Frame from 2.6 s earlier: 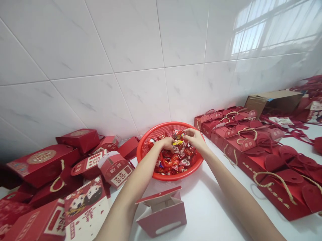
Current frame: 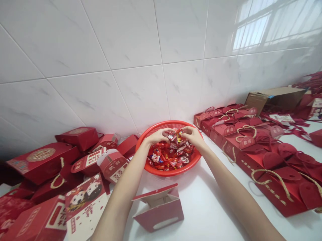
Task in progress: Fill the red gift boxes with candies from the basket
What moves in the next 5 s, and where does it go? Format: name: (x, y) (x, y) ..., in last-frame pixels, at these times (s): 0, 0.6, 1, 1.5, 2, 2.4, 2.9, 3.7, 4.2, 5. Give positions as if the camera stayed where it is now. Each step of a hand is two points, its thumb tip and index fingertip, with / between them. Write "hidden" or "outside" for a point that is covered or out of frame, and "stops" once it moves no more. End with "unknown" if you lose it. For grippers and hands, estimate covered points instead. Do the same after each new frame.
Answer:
yellow wrapped candy: (179, 139) (179, 139) (174, 138) (170, 136) (166, 135) (162, 137) stops
left hand: (169, 143)/(177, 133) (165, 136)/(170, 130) (177, 150)/(178, 139) (171, 142)/(175, 138) (168, 138)/(177, 133) (168, 138)/(176, 134) (176, 155)/(181, 149) (176, 160)/(171, 154) (176, 152)/(172, 149) (166, 138)/(172, 131)

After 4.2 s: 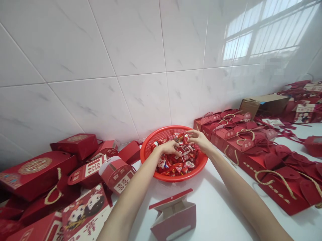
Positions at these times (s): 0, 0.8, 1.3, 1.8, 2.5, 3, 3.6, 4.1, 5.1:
left hand: (181, 157)/(177, 154) (169, 143)/(174, 136) (177, 156)/(180, 147) (176, 153)/(175, 148) (172, 147)/(175, 145) (173, 145)/(176, 137) (173, 157)/(179, 155) (176, 153)/(176, 153) (172, 142)/(174, 139)

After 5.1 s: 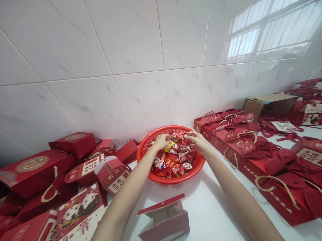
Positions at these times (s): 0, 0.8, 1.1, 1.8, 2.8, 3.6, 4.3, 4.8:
yellow wrapped candy: (170, 146) (170, 134) (171, 133) (184, 145) stops
left hand: (170, 142)/(172, 140) (176, 142)/(171, 142) (178, 141)/(174, 139) (176, 138)/(175, 133) (169, 155)/(173, 149) (177, 140)/(174, 142) (174, 135)/(174, 135) (174, 139)/(177, 135)

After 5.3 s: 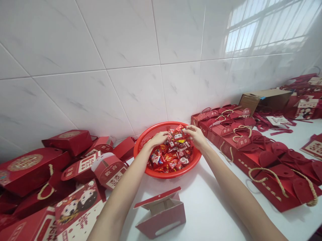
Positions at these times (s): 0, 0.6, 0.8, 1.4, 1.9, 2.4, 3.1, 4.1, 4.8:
red gift box with oval window: (160, 215) (160, 215) (160, 215) (160, 215) (160, 215) (160, 215) (160, 215) (160, 215) (164, 202)
handful of red wrapped candies: (179, 133) (179, 133) (180, 133) (182, 131) (178, 134) (177, 133) (180, 126) (174, 140) (162, 172)
left hand: (167, 138)/(172, 138) (173, 149)/(174, 146) (174, 143)/(174, 143) (168, 134)/(166, 135) (162, 137)/(165, 135) (162, 140)/(168, 139) (163, 142)/(165, 138) (154, 187)/(156, 180) (162, 204)/(170, 179)
right hand: (182, 131)/(186, 130) (183, 131)/(186, 129) (184, 130)/(187, 129) (186, 128)/(189, 127) (181, 130)/(184, 129) (176, 133)/(179, 130) (184, 126)/(187, 123) (181, 140)/(184, 132) (174, 173)/(170, 162)

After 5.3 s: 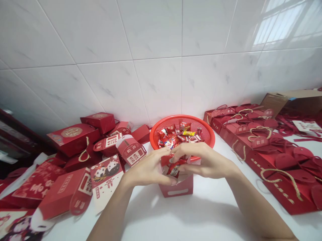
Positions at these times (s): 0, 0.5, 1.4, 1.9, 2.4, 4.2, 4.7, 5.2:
red gift box with oval window: (176, 181) (176, 180) (172, 172) (175, 158) (184, 157) hidden hidden (290, 129)
cream and red cartoon gift box: (107, 181) (107, 181) (107, 181) (107, 181) (107, 181) (107, 181) (108, 185) (147, 184)
left hand: (175, 180)/(180, 167) (175, 179)/(183, 161) (166, 152)/(172, 151) (165, 140)/(160, 121) (175, 139)/(169, 137) unknown
right hand: (182, 168)/(176, 166) (181, 167)/(176, 167) (181, 159)/(174, 142) (188, 139)/(187, 131) (192, 129)/(190, 134) unknown

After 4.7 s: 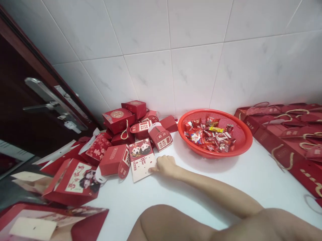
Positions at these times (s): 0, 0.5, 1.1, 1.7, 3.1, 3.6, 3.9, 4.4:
cream and red cartoon gift box: (142, 159) (186, 164) (207, 180) (202, 170) (199, 173) stops
small bunch of red wrapped candies: hidden hidden hidden hidden (221, 129) (221, 131) (221, 128) (218, 122)
right hand: (149, 171)/(158, 171) (191, 138)/(198, 150) (226, 146)/(223, 156) (221, 172)/(217, 167) (224, 132)/(220, 132) (222, 132)/(220, 132) (223, 131)/(218, 130) (219, 121)/(218, 128)

